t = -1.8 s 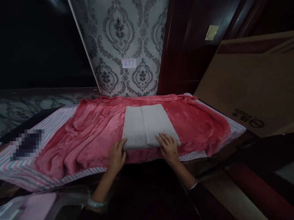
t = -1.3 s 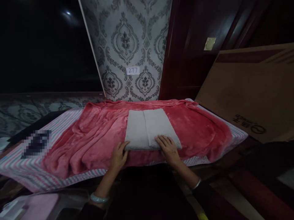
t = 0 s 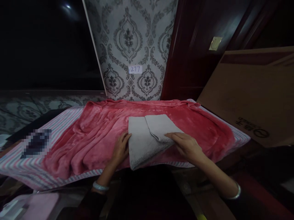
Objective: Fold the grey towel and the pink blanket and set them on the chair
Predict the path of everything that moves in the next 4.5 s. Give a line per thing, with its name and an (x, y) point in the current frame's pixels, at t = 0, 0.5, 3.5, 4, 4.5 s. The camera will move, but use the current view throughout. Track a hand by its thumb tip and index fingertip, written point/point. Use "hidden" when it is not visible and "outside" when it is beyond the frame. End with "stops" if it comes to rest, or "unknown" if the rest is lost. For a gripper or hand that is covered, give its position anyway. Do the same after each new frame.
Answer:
folded grey towel: (153, 135) (152, 140) (145, 128) stops
right hand: (176, 141)/(163, 136) (183, 135)/(174, 131) (169, 124)/(167, 125) (163, 118)/(163, 120) (164, 119)/(165, 118)

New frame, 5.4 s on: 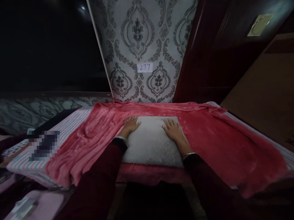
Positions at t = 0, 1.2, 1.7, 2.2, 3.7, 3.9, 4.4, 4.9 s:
left hand: (140, 123)/(137, 118) (137, 139)/(135, 130) (162, 152)/(159, 139) (140, 148)/(137, 138) (157, 124)/(157, 119) (158, 125)/(157, 119) (138, 123)/(136, 119) (136, 123)/(134, 118)
right hand: (163, 127)/(164, 121) (164, 134)/(165, 127) (168, 145)/(170, 136) (169, 145)/(170, 136) (163, 123)/(162, 118) stops

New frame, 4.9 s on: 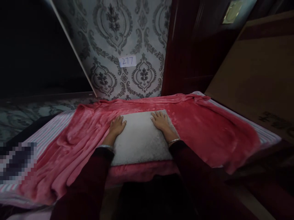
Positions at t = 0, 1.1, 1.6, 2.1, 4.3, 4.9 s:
left hand: (125, 121)/(123, 117) (124, 129)/(122, 123) unknown
right hand: (152, 118)/(152, 113) (164, 133)/(164, 126) (172, 132)/(175, 124) (174, 136)/(171, 130) (169, 120)/(169, 120) unknown

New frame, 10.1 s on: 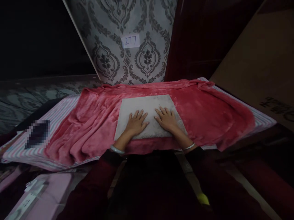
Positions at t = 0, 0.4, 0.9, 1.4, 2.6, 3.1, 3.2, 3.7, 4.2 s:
folded grey towel: (149, 116) (149, 116) (149, 116) (148, 116) (157, 122) (158, 122) (158, 122) (164, 124) (171, 125)
left hand: (149, 122)/(147, 114) (127, 122)/(125, 115) (120, 122)/(119, 116) (121, 116)/(120, 112) (138, 130)/(131, 120) (130, 119)/(121, 112) (130, 120)/(123, 112) (139, 125)/(130, 115) (153, 123)/(153, 119)
right hand: (155, 117)/(155, 110) (155, 116)/(156, 109) (172, 119)/(174, 112) (176, 117)/(177, 112) (192, 113)/(195, 112) (179, 125)/(181, 122) (176, 126)/(178, 124) (182, 124)/(184, 120) (187, 124)/(189, 121)

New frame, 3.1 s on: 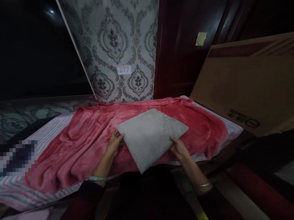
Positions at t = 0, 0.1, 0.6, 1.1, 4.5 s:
folded grey towel: (151, 135) (151, 135) (156, 136) (161, 137) (161, 128)
left hand: (125, 134)/(116, 128) (125, 135)/(118, 128) (133, 139)/(125, 131) (145, 136)/(146, 133) (141, 127)/(139, 125)
right hand: (169, 137)/(170, 134) (166, 138)/(168, 136) (172, 136)/(173, 132) (176, 135)/(178, 133) (179, 124)/(179, 119)

